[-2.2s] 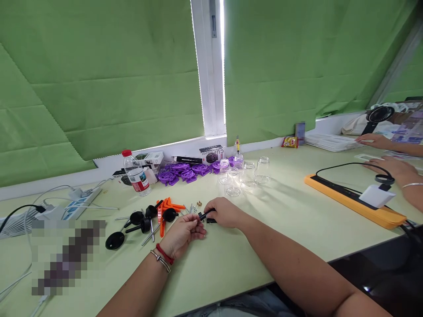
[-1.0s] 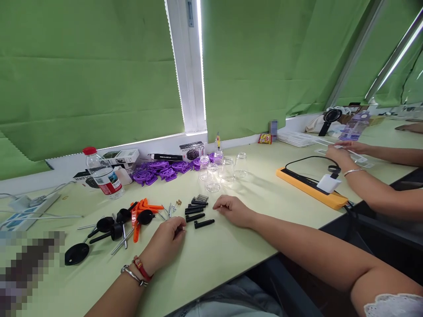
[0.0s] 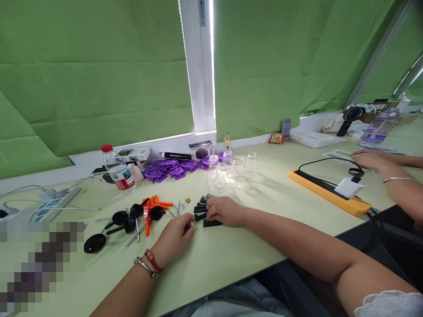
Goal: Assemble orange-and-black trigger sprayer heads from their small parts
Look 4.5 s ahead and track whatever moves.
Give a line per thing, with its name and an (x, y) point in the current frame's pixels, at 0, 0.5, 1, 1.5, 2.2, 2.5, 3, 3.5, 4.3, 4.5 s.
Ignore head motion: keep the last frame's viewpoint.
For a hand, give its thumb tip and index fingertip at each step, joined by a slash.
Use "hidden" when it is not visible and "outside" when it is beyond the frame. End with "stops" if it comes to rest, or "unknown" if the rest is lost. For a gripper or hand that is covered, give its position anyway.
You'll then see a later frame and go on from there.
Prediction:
left hand: (195, 227)/(196, 226) (199, 232)/(208, 229) (199, 227)/(204, 228) (197, 220)/(202, 213) (196, 220)/(192, 203) (196, 223)/(196, 207) (196, 224)/(198, 208) (187, 218)/(187, 204) (159, 222)/(153, 221) (151, 220)/(152, 221)
right hand: (211, 218)/(208, 223) (209, 221)/(205, 225) (210, 213)/(208, 218) (217, 200)/(216, 198) (211, 195)/(213, 195) (222, 192)/(222, 195) (218, 194)/(218, 196) (207, 195)/(202, 198) (211, 191)/(204, 193) (211, 193)/(203, 194)

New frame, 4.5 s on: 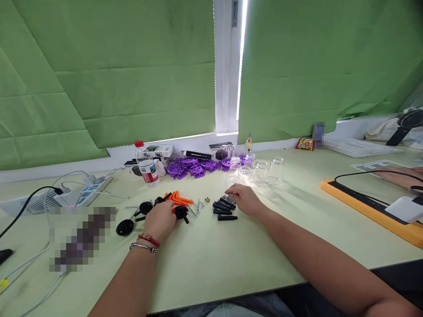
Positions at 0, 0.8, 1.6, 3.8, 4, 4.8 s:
black sprayer head with metal tube: (180, 212) (199, 207) (199, 236) (162, 192) (162, 192) (186, 201)
orange trigger lever: (182, 205) (193, 204) (202, 231) (164, 209) (164, 208) (195, 205)
left hand: (173, 213)/(174, 214) (192, 212)/(196, 203) (194, 239)/(206, 234) (169, 191)/(169, 194) (169, 191)/(170, 194) (188, 206)/(188, 192)
right hand: (232, 194)/(224, 194) (202, 211)/(207, 204) (207, 196)/(214, 205) (200, 220)/(196, 219) unknown

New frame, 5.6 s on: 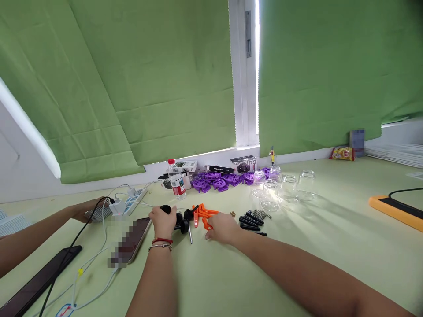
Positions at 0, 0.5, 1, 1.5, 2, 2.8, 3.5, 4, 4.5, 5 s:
black sprayer head with metal tube: (161, 237) (161, 237) (161, 237) (161, 237) (161, 237) (161, 237) (159, 239) (198, 204) (208, 215) (215, 211)
orange trigger lever: (207, 224) (200, 216) (207, 221) (207, 221) (207, 221) (207, 221) (207, 221) (207, 221) hidden hidden
small brass nozzle: hidden hidden hidden hidden hidden hidden (235, 214) (232, 213) (232, 214) (245, 196)
left hand: (176, 206)/(164, 207) (181, 212)/(171, 213) (189, 209)/(177, 200) (197, 269)/(181, 242) (201, 269)/(185, 244) (179, 253)/(169, 238) (164, 239)/(159, 236) (204, 210)/(201, 200) (207, 210)/(209, 205) (222, 202)/(219, 202)
right hand: (207, 237)/(214, 233) (201, 225)/(203, 220) (273, 229)/(271, 206) (286, 252)/(288, 224) (287, 254)/(286, 229) (287, 252)/(287, 229) (247, 219)/(245, 226) (238, 213)/(234, 214) (239, 213)/(234, 214) (245, 198)/(245, 197)

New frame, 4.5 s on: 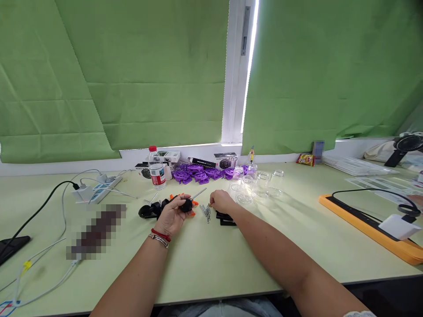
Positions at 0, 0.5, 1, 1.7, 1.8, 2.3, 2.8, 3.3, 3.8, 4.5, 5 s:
black sprayer head with metal tube: (186, 205) (194, 202) (197, 201) (196, 202) stops
small brass nozzle: (210, 205) (224, 189) (224, 193) (222, 196) (222, 196) (223, 197) (222, 198) (222, 197) hidden hidden (222, 198)
left hand: (186, 201)/(188, 196) (201, 193)/(199, 194) (203, 194)/(201, 194) (204, 195)/(202, 197) stops
right hand: (216, 205)/(212, 205) (224, 191)/(224, 190) (224, 195)/(225, 193) (222, 197)/(223, 195) (222, 197)/(223, 196) (221, 197)/(223, 199) (221, 197)/(224, 203) (221, 196)/(224, 200) (221, 196)/(224, 202) (220, 196)/(224, 202) (222, 200)/(222, 198)

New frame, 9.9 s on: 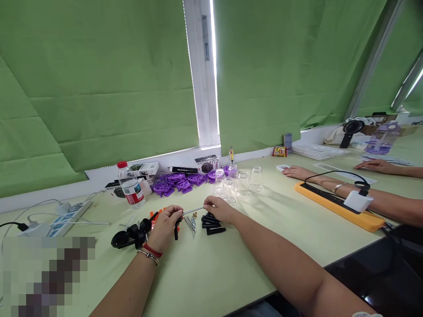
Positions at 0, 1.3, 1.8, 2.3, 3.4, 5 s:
black sprayer head with metal tube: (177, 220) (177, 220) (178, 220) (178, 221) (128, 217) (111, 233)
left hand: (184, 209)/(183, 212) (184, 210)/(184, 212) (184, 210)/(184, 212) (185, 211)/(185, 213) (133, 205)/(131, 211) (117, 223)/(109, 228)
right hand: (204, 207)/(205, 209) (205, 205)/(206, 211) (205, 207)/(206, 209) (205, 208)/(205, 212) (204, 204)/(203, 207) (198, 212)/(197, 220)

